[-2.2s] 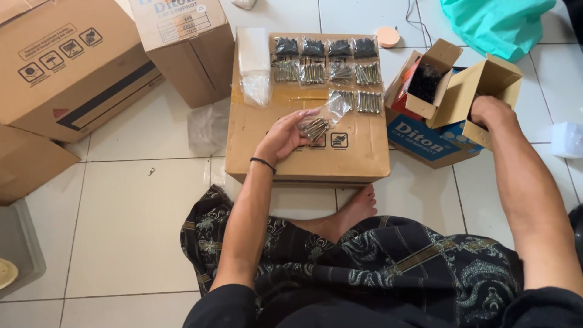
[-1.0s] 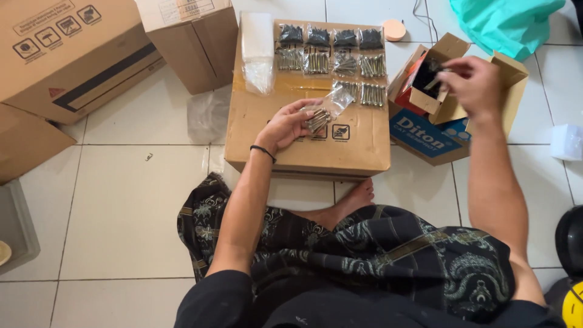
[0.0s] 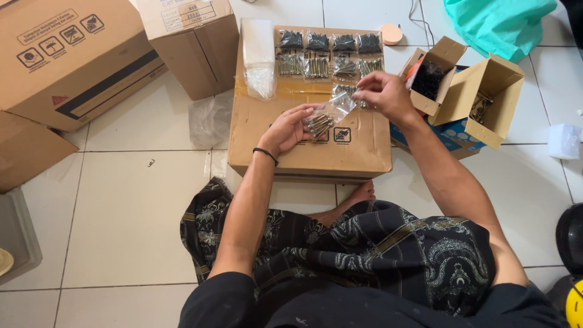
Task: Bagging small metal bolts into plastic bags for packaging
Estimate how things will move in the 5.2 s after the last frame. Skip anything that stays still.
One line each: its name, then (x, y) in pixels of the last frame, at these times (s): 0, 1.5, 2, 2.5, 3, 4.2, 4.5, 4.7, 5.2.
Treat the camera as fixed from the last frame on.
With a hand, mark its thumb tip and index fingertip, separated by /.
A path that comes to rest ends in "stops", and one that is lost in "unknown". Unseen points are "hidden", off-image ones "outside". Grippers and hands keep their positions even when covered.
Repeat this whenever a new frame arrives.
clear plastic bag of bolts: (326, 119) (325, 117) (323, 117) (323, 118) (323, 118) (311, 104) (309, 105) (316, 105) (318, 106)
small metal bolt: (354, 93) (337, 97) (327, 104) hidden hidden hidden hidden hidden hidden
left hand: (311, 110)/(321, 105) (310, 110)/(325, 111) (311, 108)/(323, 109) (313, 111)/(325, 109) (315, 120)/(322, 107) (313, 117)/(311, 93) (313, 117)/(311, 91) (317, 118)/(315, 99) (319, 116)/(314, 104)
right hand: (356, 98)/(356, 87) (335, 96)/(342, 91) (331, 99)/(339, 101) (331, 103)/(335, 103) (329, 103)/(334, 105) (323, 117)/(322, 104) (314, 113)/(315, 107) (318, 113)/(322, 114) (324, 111)/(324, 114)

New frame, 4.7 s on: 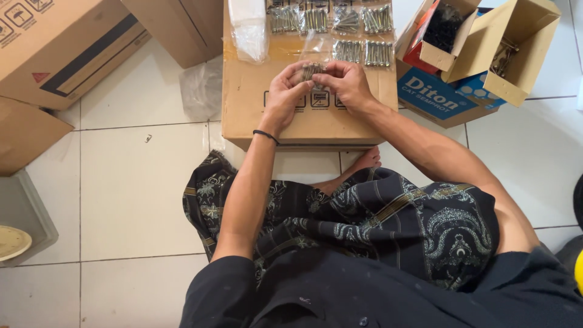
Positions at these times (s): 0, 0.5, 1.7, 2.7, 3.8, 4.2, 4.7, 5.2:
clear plastic bag of bolts: (312, 68) (314, 70) (316, 81) (316, 92) (320, 79) stops
left hand: (314, 83)/(311, 62) (315, 81)/(310, 68) (322, 80)/(314, 67) (308, 73)/(296, 69) (324, 93)/(315, 70) (322, 89)/(305, 54) (319, 84)/(301, 55) (319, 82)/(319, 65)
right hand: (314, 78)/(319, 78) (320, 76)/(321, 78) (321, 78)/(321, 70) (330, 79)/(322, 74) (326, 87)/(333, 48) (332, 86)/(330, 51) (331, 82)/(344, 62) (327, 84)/(325, 67)

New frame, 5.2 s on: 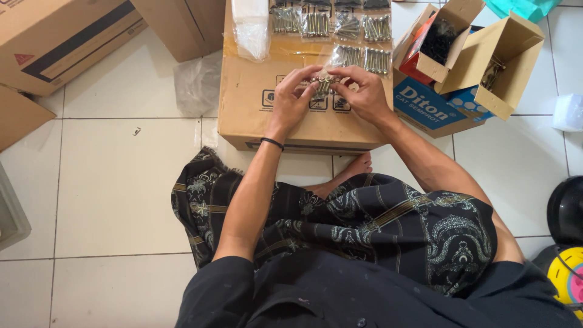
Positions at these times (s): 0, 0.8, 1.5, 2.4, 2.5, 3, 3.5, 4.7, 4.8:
clear plastic bag of bolts: (324, 82) (324, 86) (318, 86) (308, 62) (308, 56) (315, 53) stops
left hand: (320, 84)/(321, 67) (321, 88)/(315, 86) (311, 79)/(306, 73) (325, 103)/(313, 83) (325, 98)/(313, 75) (326, 93)/(321, 66) (329, 96)/(325, 64) (328, 92)/(323, 61) (326, 88)/(319, 60)
right hand: (328, 86)/(327, 70) (333, 85)/(333, 83) (334, 87)/(336, 70) (348, 87)/(347, 75) (348, 87)/(347, 76) (348, 86)/(346, 83) (346, 83)/(354, 57) (337, 88)/(344, 62) (343, 89)/(345, 70)

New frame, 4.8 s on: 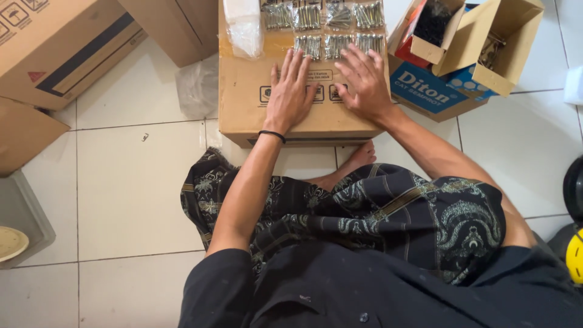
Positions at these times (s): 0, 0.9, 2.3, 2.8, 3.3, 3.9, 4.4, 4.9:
small clear plastic bag: hidden hidden (254, 71) (323, 106) (313, 100) (315, 125) (317, 121) (303, 117)
left hand: (317, 81)/(308, 55) (196, 89)/(197, 92) (231, 65)/(242, 66) (307, 87)/(310, 89) (305, 102)/(301, 104) (311, 110)/(310, 123) (309, 103)/(301, 108) (296, 107)/(290, 112)
right hand: (335, 81)/(335, 62) (338, 100)/(351, 110) (339, 98)/(346, 107) (331, 98)/(329, 95) (311, 122)/(313, 69) (314, 121)/(312, 117) (310, 102)/(309, 84) (304, 117)/(293, 87)

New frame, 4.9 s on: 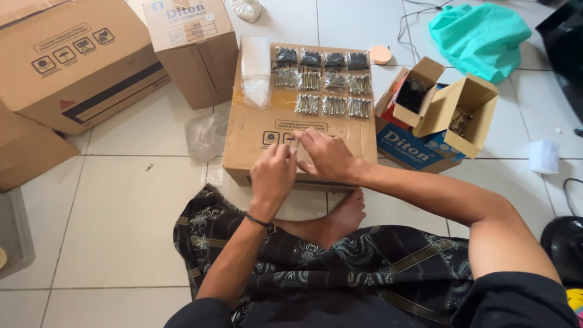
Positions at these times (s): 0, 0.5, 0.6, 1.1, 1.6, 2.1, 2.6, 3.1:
small clear plastic bag: (300, 162) (298, 169) (297, 169) (295, 134) (298, 142) (298, 146) (304, 146) (306, 146)
left hand: (294, 154)/(288, 157) (298, 153)/(288, 161) (295, 156)/(295, 162) (282, 144)/(280, 151) (291, 147)/(291, 152) (300, 160)/(295, 163) (306, 169)/(292, 127) (314, 170)/(303, 120)
right hand: (301, 163)/(293, 136) (299, 168)/(295, 156) (303, 173)/(299, 162) (307, 150)/(301, 138) (299, 161)/(303, 147) (308, 147)/(311, 142) (321, 148)/(317, 151) (317, 148)/(316, 152)

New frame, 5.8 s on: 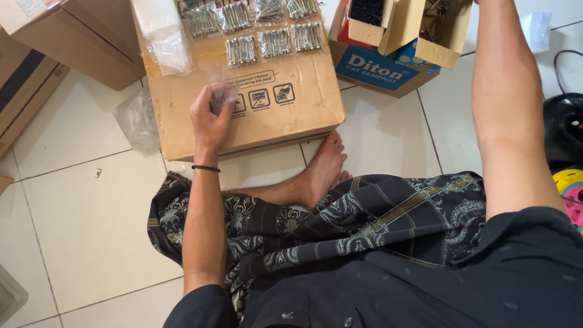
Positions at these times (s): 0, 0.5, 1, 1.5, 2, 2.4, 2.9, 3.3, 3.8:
small clear plastic bag: (222, 89) (227, 92) (227, 97) (236, 96) (237, 96) (239, 93) (236, 88) (237, 91) (235, 86)
left hand: (235, 99)/(230, 90) (238, 100)/(232, 95) (236, 97)/(230, 82) (239, 101)/(230, 79) (244, 100)/(230, 77) (245, 104)/(231, 77) (244, 98)/(227, 74) (233, 101)/(234, 90) (222, 93)/(222, 91)

